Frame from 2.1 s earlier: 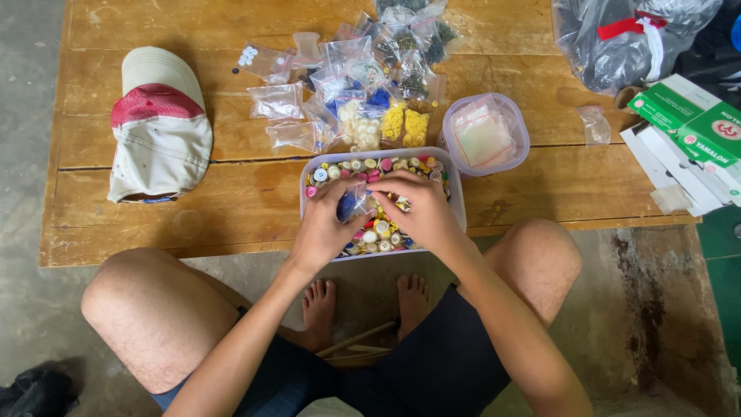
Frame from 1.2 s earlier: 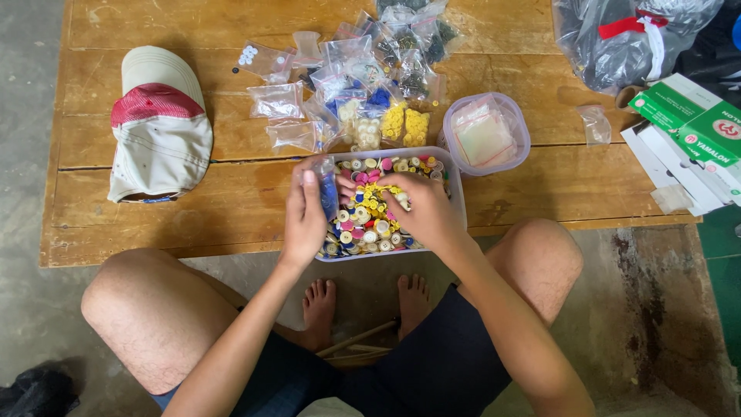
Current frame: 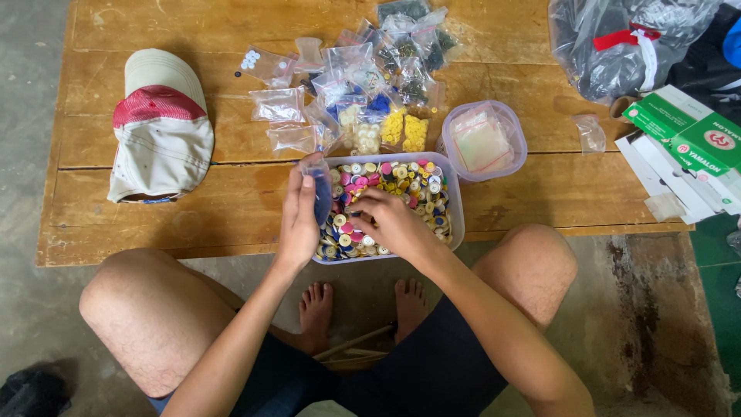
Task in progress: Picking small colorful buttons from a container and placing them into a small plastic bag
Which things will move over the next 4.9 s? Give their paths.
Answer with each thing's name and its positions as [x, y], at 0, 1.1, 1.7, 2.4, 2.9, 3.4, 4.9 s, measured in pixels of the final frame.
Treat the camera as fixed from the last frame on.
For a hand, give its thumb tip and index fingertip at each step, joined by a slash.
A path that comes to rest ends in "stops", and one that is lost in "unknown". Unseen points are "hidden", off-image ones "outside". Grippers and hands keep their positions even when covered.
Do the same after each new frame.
small clear plastic bag of blue buttons: [320, 191] [343, 200] [341, 198] [358, 177] [371, 177] [374, 193] [365, 188]
small blue button: hidden hidden hidden [391, 180] [418, 160] [391, 184] hidden
left hand: [307, 180]/[315, 155] [343, 207]/[350, 190] [348, 201]/[355, 185] [394, 177]/[397, 171] [395, 175]/[396, 165] [397, 196]/[390, 186] [379, 189]/[370, 194]
right hand: [355, 219]/[350, 210] [369, 205]/[364, 203] [362, 207]/[366, 203] [395, 181]/[393, 167] [420, 164]/[421, 151] [395, 185]/[394, 175] [413, 175]/[417, 169]

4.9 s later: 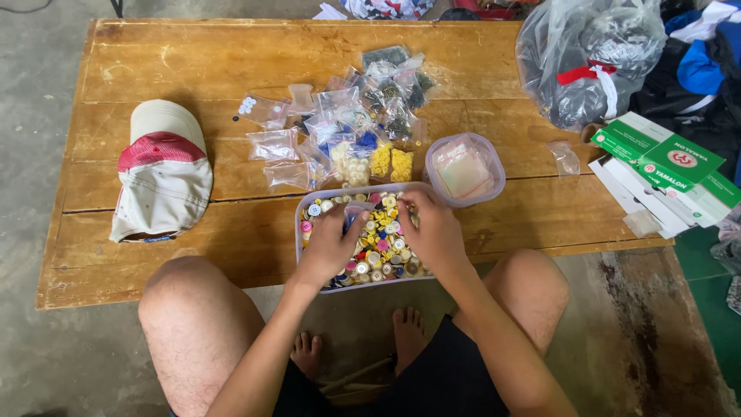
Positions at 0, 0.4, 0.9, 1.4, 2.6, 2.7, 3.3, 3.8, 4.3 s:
small clear plastic bag of blue buttons: [353, 215] [352, 212] [339, 206] [341, 209] [354, 221] [357, 223] [346, 216] [337, 209] [358, 209]
small blue button: hidden hidden hidden hidden hidden hidden [383, 216] [368, 211] [384, 193]
left hand: [366, 215]/[358, 221] [360, 213]/[354, 217] [349, 208]/[350, 229] [352, 201]/[348, 216] [367, 238]/[360, 216] [365, 240]/[356, 217] [363, 226]/[353, 211] [362, 218]/[354, 209] [371, 208]/[366, 202]
right hand: [397, 202]/[401, 196] [392, 213]/[390, 209] [389, 214]/[378, 206] [385, 216]/[374, 204] [383, 216]/[376, 208] [387, 217]/[378, 213] [386, 221]/[382, 210] [375, 218]/[371, 205] [387, 201]/[385, 189]

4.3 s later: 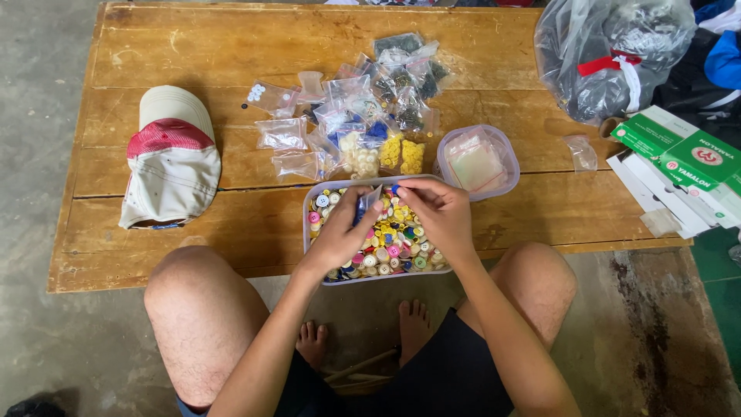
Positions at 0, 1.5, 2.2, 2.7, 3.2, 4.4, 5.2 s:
small clear plastic bag of blue buttons: [366, 204] [338, 200] [342, 201] [321, 199] [318, 202] [358, 210] [352, 208]
left hand: [379, 203]/[375, 196] [350, 184]/[350, 179] [356, 191]/[348, 175] [344, 191]/[342, 183] [339, 198]/[340, 194] [362, 214]/[365, 202] [358, 214]/[361, 204]
right hand: [396, 196]/[394, 184] [396, 231]/[392, 225] [388, 235]/[382, 229] [366, 235]/[353, 231] [345, 240]/[340, 237] [379, 211]/[376, 204] [377, 208]/[372, 201]

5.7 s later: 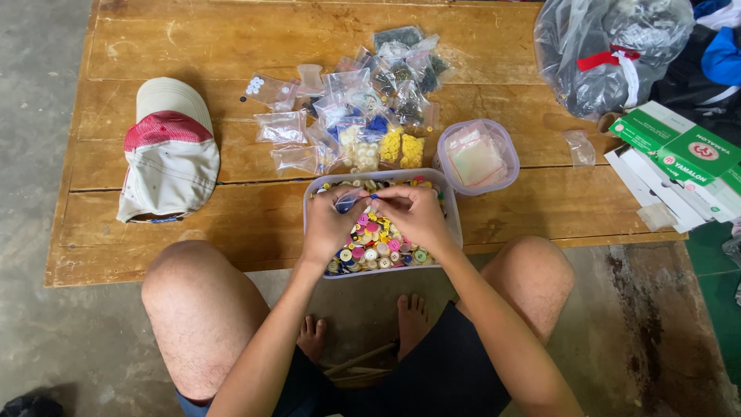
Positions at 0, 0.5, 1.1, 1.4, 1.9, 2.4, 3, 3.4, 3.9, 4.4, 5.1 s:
small clear plastic bag of blue buttons: [348, 202] [362, 210] [371, 216] [372, 214] [369, 218] [372, 217] [356, 204] [349, 200] [345, 199] [348, 199] [358, 211]
small blue button: hidden hidden hidden hidden hidden [395, 193] [386, 188] [379, 192] [383, 187] [388, 182] [365, 210]
left hand: [369, 200]/[371, 193] [366, 215]/[372, 208] [368, 224]/[377, 206] [371, 223]/[374, 209] [367, 226]/[374, 213] [371, 226]/[374, 216] [374, 199]/[379, 187] [369, 195]/[372, 189] [370, 193]/[369, 181] [374, 198]/[368, 184] [377, 219]/[369, 205]
right hand: [378, 204]/[373, 193] [390, 202]/[386, 198] [398, 201]/[397, 199] [399, 200]/[398, 199] [405, 195]/[403, 192] [395, 199]/[393, 192] [391, 196]/[390, 192] [380, 202]/[378, 190] [382, 196]/[380, 187] [388, 190]/[387, 179] [371, 209]/[363, 201]

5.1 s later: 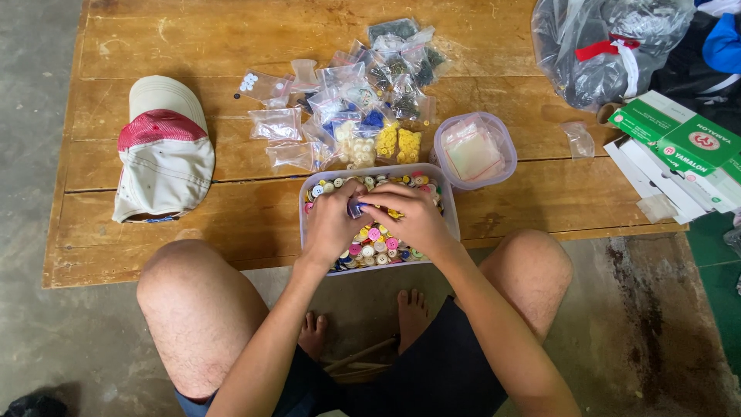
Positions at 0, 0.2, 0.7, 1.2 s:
left hand: [373, 215]/[365, 201] [374, 216]/[367, 200] [381, 214]/[371, 193] [386, 223]/[380, 196]
right hand: [366, 205]/[357, 197] [366, 208]/[358, 197] [374, 200]/[367, 186] [385, 186]/[380, 182]

